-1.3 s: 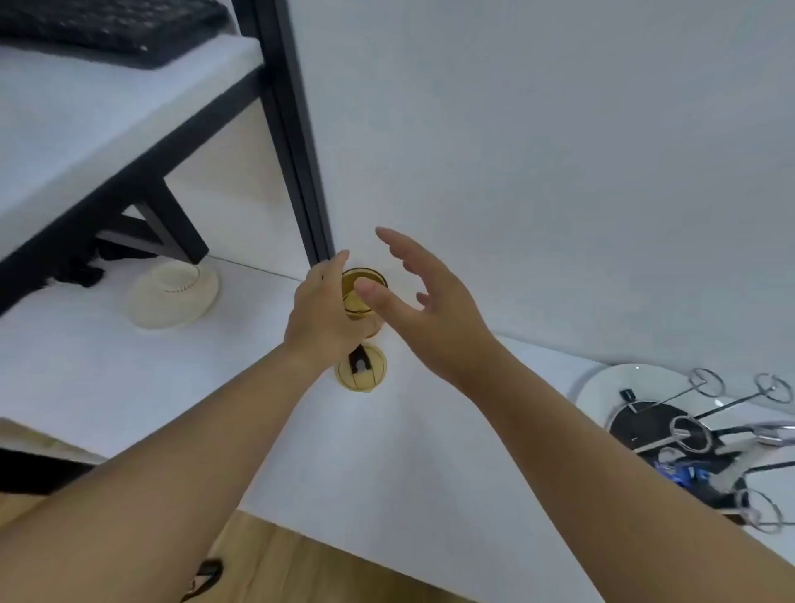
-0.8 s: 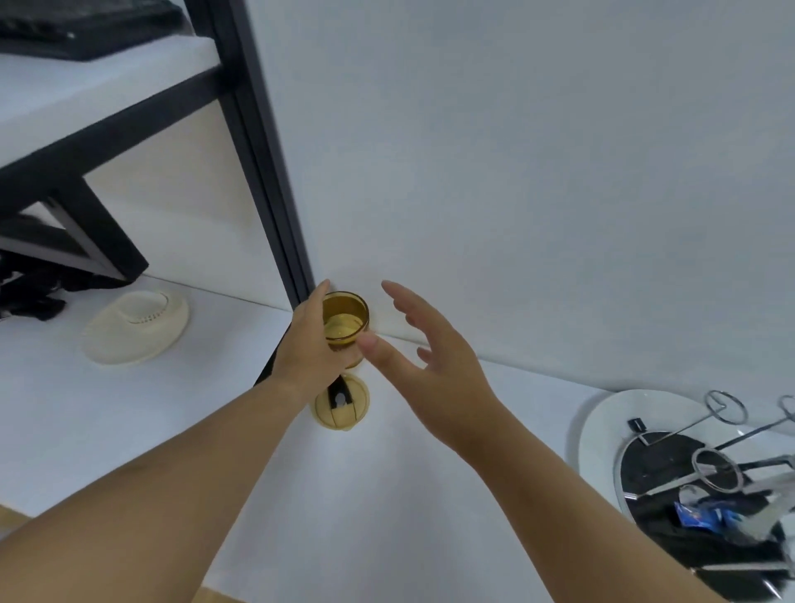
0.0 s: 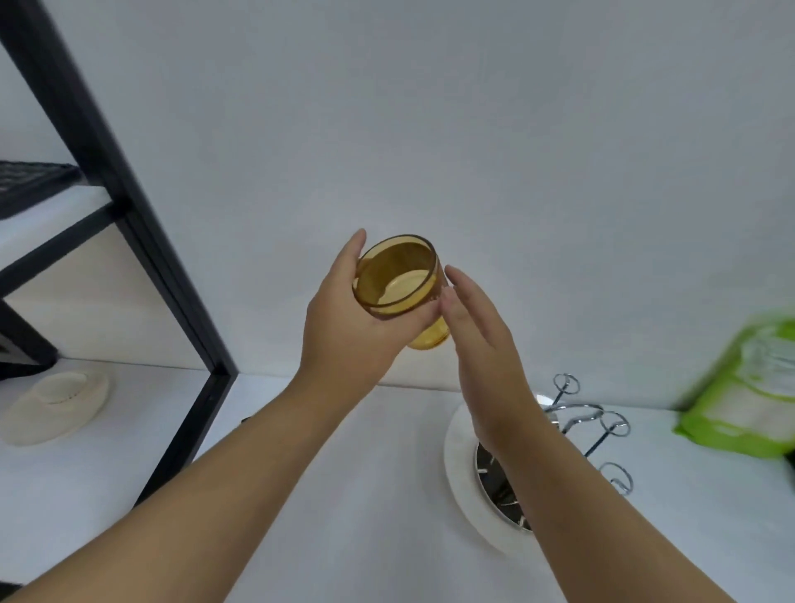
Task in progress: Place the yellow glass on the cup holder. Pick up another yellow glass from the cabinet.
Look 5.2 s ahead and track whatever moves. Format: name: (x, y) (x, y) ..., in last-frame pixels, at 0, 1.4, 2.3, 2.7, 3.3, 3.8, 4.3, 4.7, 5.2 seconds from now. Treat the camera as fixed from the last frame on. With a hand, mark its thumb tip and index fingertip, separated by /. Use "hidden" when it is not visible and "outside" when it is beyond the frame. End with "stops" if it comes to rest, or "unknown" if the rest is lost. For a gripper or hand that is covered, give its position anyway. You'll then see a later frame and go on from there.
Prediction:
amber glass with chocolate lettering: (401, 287) outside (736, 533) (647, 526) (588, 516) (577, 517) (583, 520) (621, 540) outside
chrome cup holder with black base: (540, 466) (540, 466) (551, 470) (551, 475) (555, 476) (559, 482) (568, 487) (622, 495) (622, 495)
left hand: (445, 299)/(364, 230) (537, 439)/(520, 408) (545, 467)/(528, 444) (540, 462)/(527, 440) (538, 455)/(525, 433) (535, 455)/(523, 434) (532, 454)/(522, 432) (540, 431)/(530, 409) outside
right hand: (446, 287)/(444, 262) outside (683, 478)/(693, 410) (602, 505)/(609, 422) (558, 513)/(563, 423) (554, 520)/(568, 428) (542, 523)/(577, 422) (571, 511)/(599, 400) unknown

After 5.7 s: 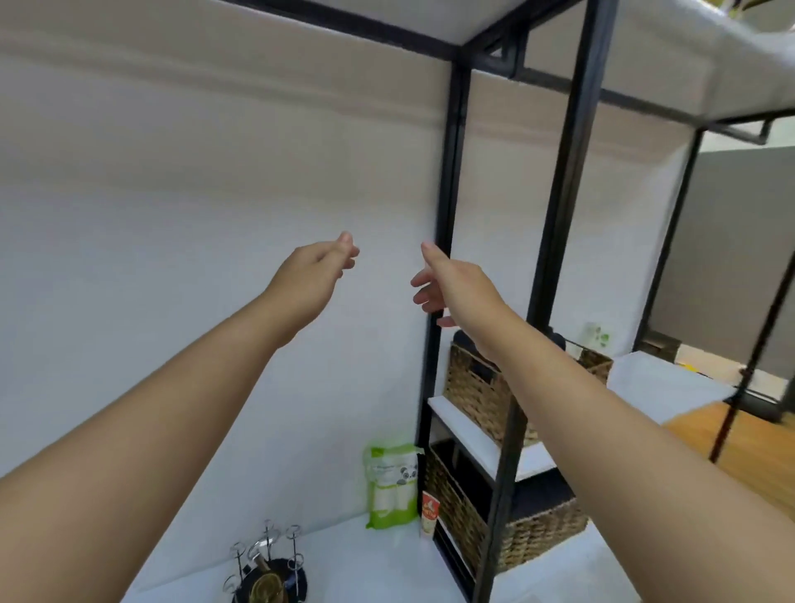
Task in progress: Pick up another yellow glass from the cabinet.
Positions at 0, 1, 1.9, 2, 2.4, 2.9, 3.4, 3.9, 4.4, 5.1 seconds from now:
pale yellow ridged glass: hidden (649, 450) (649, 450) (649, 450) (649, 450) (649, 450) (649, 450) (652, 455) (695, 463) outside
left hand: (345, 231)/(361, 250) outside outside outside outside/(788, 428) (728, 466)/(712, 444) (685, 459)/(667, 434) (676, 457)/(661, 437) (721, 467)/(706, 444) outside
right hand: (425, 243)/(412, 288) outside outside outside outside outside/(780, 442) (743, 467)/(734, 457) (739, 462)/(728, 452) (760, 454)/(743, 449) outside

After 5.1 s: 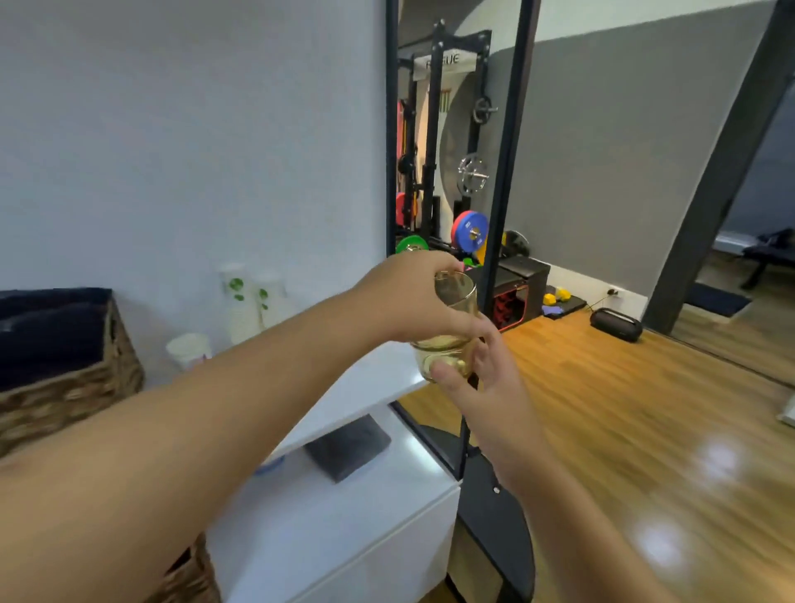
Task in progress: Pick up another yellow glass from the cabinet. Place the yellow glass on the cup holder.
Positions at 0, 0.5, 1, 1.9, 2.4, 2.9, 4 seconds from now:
pale yellow ridged glass: (446, 326) (86, 120) hidden hidden hidden hidden outside
left hand: (493, 322)/(471, 270) outside unknown
right hand: (427, 361)/(466, 309) outside/(120, 82) unknown

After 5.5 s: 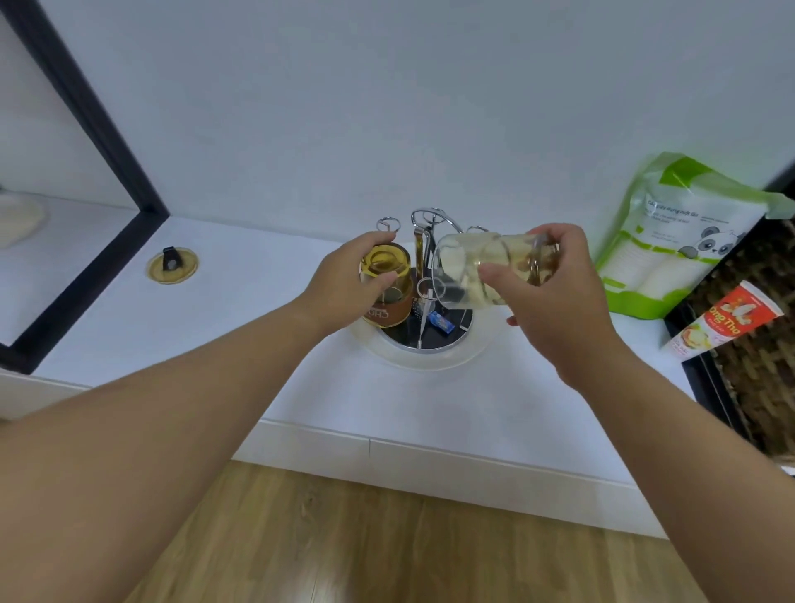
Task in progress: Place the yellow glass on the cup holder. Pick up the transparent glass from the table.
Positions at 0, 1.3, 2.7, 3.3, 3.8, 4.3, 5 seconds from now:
amber glass with chocolate lettering: (386, 283) (386, 282) (381, 250) (397, 236) stops
pale yellow ridged glass: (494, 269) (426, 307) (398, 301) (381, 276) (383, 288) (384, 286) hidden
left hand: (392, 275)/(391, 238) (390, 274)/(387, 237) (365, 238)/(359, 213) (389, 263)/(380, 239) (395, 278)/(384, 252) (393, 261)/(385, 238) unknown
right hand: (485, 263)/(526, 237) (413, 309)/(425, 244) (471, 238)/(466, 223) (434, 283)/(444, 239) (473, 281)/(457, 249) (473, 275)/(461, 241) unknown

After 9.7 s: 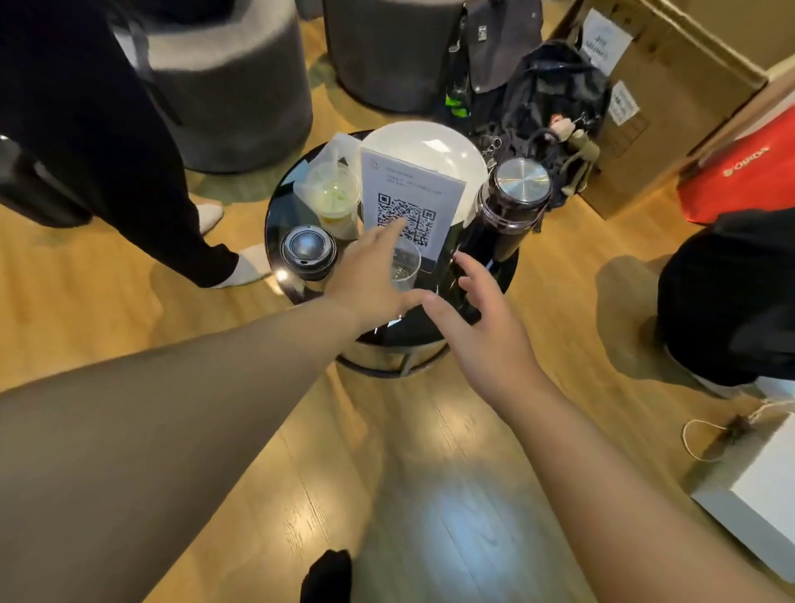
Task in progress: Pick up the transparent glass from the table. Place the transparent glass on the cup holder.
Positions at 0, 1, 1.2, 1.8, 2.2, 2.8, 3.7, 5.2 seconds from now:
transparent glass with eye print: (399, 267) (425, 223) (474, 64) hidden hidden hidden hidden hidden
left hand: (429, 291)/(399, 216) (446, 236)/(437, 174) (508, 99)/outside unknown
right hand: (430, 288)/(459, 245) (457, 242)/(499, 194) (491, 149)/(569, 54) unknown

